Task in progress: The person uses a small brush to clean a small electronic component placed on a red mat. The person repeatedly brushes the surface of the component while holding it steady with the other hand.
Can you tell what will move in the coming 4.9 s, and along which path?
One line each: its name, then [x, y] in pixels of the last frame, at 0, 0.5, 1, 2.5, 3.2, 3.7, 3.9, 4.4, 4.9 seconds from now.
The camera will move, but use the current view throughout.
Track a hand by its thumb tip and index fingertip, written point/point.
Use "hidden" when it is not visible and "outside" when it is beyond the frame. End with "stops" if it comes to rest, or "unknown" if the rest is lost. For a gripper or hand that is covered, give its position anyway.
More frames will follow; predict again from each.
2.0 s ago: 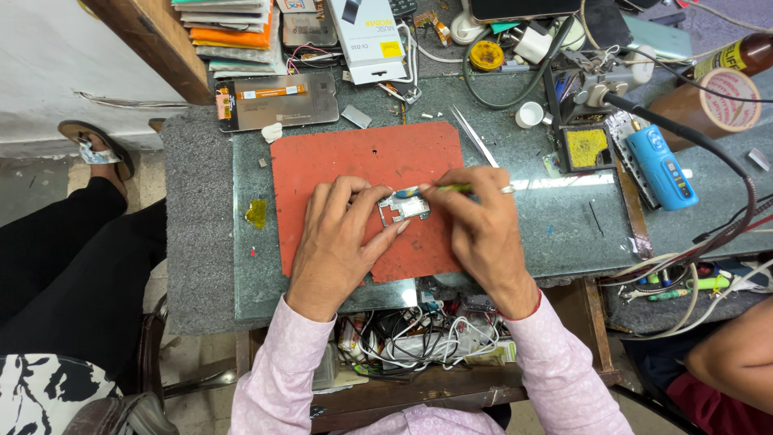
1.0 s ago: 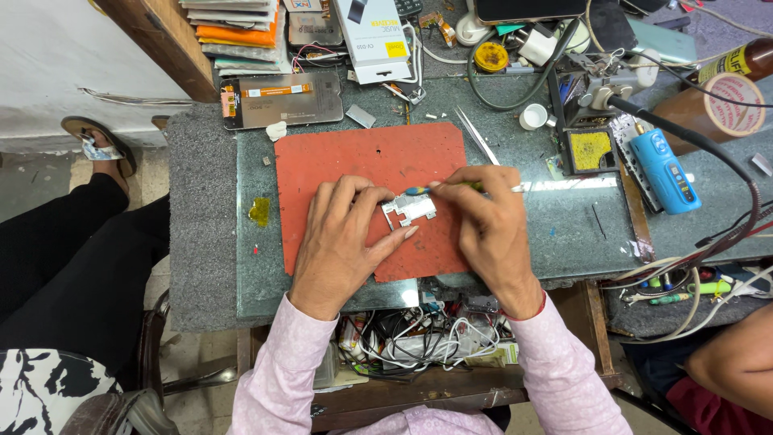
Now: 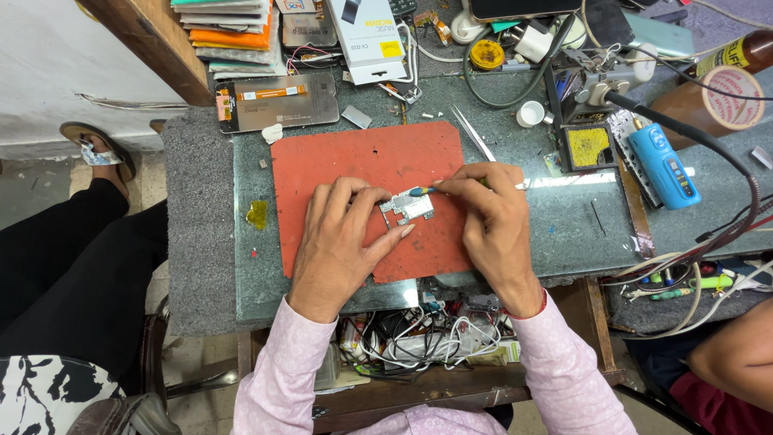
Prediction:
small green brush with blue head: [470, 184] [458, 190] [462, 188] [447, 196] [464, 185] [459, 187] [446, 196] [445, 196] [452, 191]
right hand: [471, 206]/[440, 188] [468, 206]/[438, 192] [465, 207]/[435, 192] [457, 211]/[425, 197] [463, 206]/[431, 187] [462, 210]/[428, 189] [459, 213]/[424, 196] stops

